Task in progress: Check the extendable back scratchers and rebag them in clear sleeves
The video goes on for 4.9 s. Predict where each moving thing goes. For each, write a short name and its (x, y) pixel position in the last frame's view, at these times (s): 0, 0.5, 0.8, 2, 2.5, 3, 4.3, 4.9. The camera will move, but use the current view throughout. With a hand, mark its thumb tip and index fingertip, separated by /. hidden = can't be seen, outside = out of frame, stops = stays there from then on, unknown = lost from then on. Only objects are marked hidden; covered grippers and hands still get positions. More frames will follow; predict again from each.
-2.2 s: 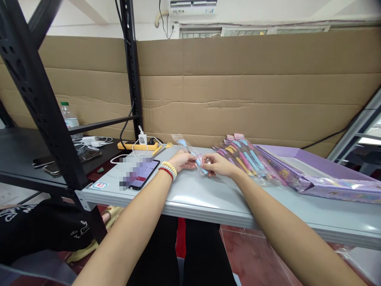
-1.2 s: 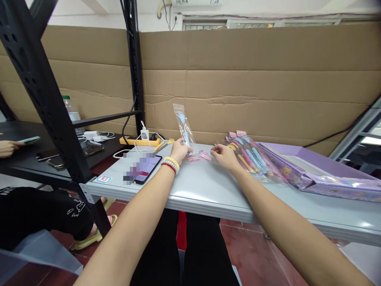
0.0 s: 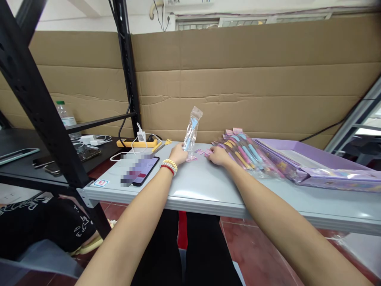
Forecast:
blue back scratcher in clear sleeve: (192, 133) (207, 139) (209, 140) (212, 146) (205, 142) (203, 139) (197, 140) (199, 139)
small pink label: (208, 153) (220, 138) (222, 136) hidden (241, 132) (238, 135) (232, 139) (234, 137)
left hand: (186, 156)/(188, 147) (194, 161)/(201, 151) (195, 161)/(203, 154) (193, 161)/(203, 154) (188, 152)/(190, 144) (183, 142)/(177, 135) (180, 137)/(174, 134) (183, 138)/(177, 135)
right hand: (209, 156)/(209, 155) (217, 139)/(219, 143) (218, 136)/(216, 137) unknown

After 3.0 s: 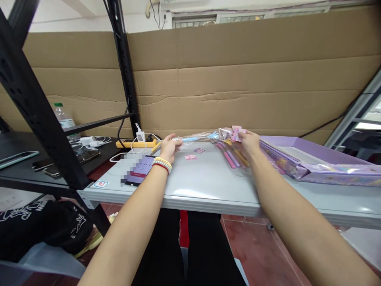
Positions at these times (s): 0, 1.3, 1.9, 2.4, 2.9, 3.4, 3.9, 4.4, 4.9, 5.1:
blue back scratcher in clear sleeve: (201, 137) (196, 139) (198, 138) (198, 138) (195, 139) (195, 139) (201, 139) (212, 145) (198, 126) (191, 125)
small pink label: (236, 133) (231, 137) (232, 134) (227, 134) (224, 138) (221, 139) (227, 138) (237, 128) (204, 99) (190, 98)
left hand: (182, 141)/(175, 134) (178, 136)/(172, 133) (181, 137)/(175, 134) (181, 137)/(175, 134) (179, 136)/(173, 134) (179, 136)/(173, 134) (182, 138)/(177, 135) (197, 154)/(192, 154) (199, 149)/(195, 150) (199, 145)/(195, 147)
right hand: (235, 133)/(236, 131) (228, 136)/(232, 135) (230, 133)/(234, 132) (227, 136)/(235, 132) (223, 142)/(224, 136) (223, 135)/(223, 134) (224, 138)/(227, 136) (235, 129)/(244, 125) (216, 130)/(222, 127) (191, 147)/(197, 150)

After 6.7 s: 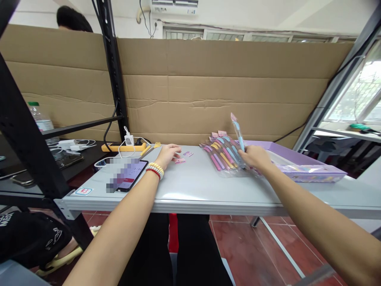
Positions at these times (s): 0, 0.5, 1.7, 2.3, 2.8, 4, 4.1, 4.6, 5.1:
blue back scratcher in clear sleeve: (239, 135) (238, 145) (237, 149) stops
small pink label: (233, 118) (230, 131) (227, 133) stops
clear plastic sleeve: hidden hidden hidden hidden hidden hidden hidden (284, 160) (282, 146)
left hand: (183, 149)/(180, 149) (181, 152)/(181, 153) (182, 158)/(184, 159) (182, 158)/(184, 160) (181, 157)/(183, 160) stops
right hand: (239, 151)/(243, 157) (242, 155)/(246, 163) (239, 157)/(247, 162) (250, 143)/(252, 152) (273, 151)/(275, 151) (280, 166)/(285, 163) (281, 165)/(283, 160) (278, 163)/(281, 160) unknown

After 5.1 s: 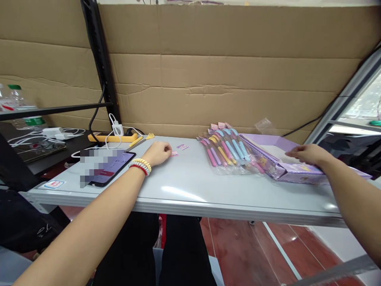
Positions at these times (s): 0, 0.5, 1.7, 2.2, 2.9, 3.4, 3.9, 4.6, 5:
clear plastic sleeve: (292, 141) (291, 124) (171, 152) (167, 158) (165, 155) (169, 154) stops
yellow back scratcher with metal shaft: (143, 141) (143, 141) (143, 141) (143, 141) (145, 139) (181, 124) (205, 139) (204, 140) (210, 140)
yellow handle grip: (136, 142) (136, 142) (136, 142) (136, 142) (136, 142) (136, 142) hidden hidden (174, 141)
left hand: (170, 152)/(172, 154) (170, 152)/(172, 154) (169, 143)/(168, 146) (162, 144)/(157, 149) (147, 147)/(146, 145) (163, 138)/(168, 136) (143, 141)/(141, 139) unknown

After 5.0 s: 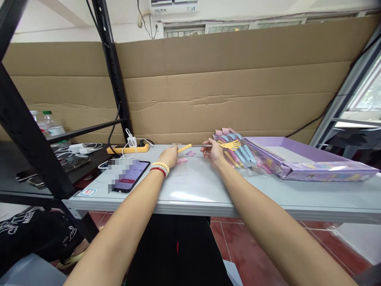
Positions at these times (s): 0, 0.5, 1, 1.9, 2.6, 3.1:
yellow back scratcher with metal shaft: (217, 145) (219, 146) (218, 145) (217, 147) (215, 149) (203, 145)
yellow handle grip: (183, 149) (182, 151) (184, 149) (192, 155) (197, 157) hidden
left hand: (178, 156)/(177, 153) (175, 154)/(178, 153) (179, 151)/(179, 157) (200, 152)/(186, 164) (207, 153)/(193, 165) (193, 152)/(194, 149)
right hand: (209, 138)/(205, 143) (209, 142)/(207, 144) (213, 139)/(212, 145) (247, 130)/(233, 143) (241, 135)/(226, 146) (218, 134)/(215, 138)

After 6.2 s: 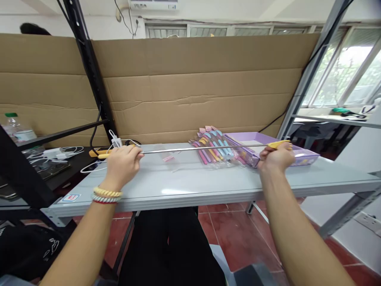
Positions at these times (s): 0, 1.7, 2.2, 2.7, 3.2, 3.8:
clear plastic sleeve: (168, 159) (172, 161) (164, 133) (129, 125) (127, 129) (151, 131)
yellow back scratcher with metal shaft: (205, 149) (176, 143) (186, 132) (174, 148) (177, 147) (177, 146)
yellow handle grip: (124, 154) (183, 152) (189, 145) hidden hidden hidden
left hand: (149, 156)/(148, 157) (167, 153)/(162, 150) (177, 156)/(175, 154) (154, 139)/(154, 139) (150, 138)/(149, 138) (165, 136)/(163, 139)
right hand: (269, 138)/(263, 145) (175, 163)/(182, 156) (179, 152)/(187, 148) (179, 150)/(184, 156) (182, 150)/(189, 155) (181, 149)/(188, 156)

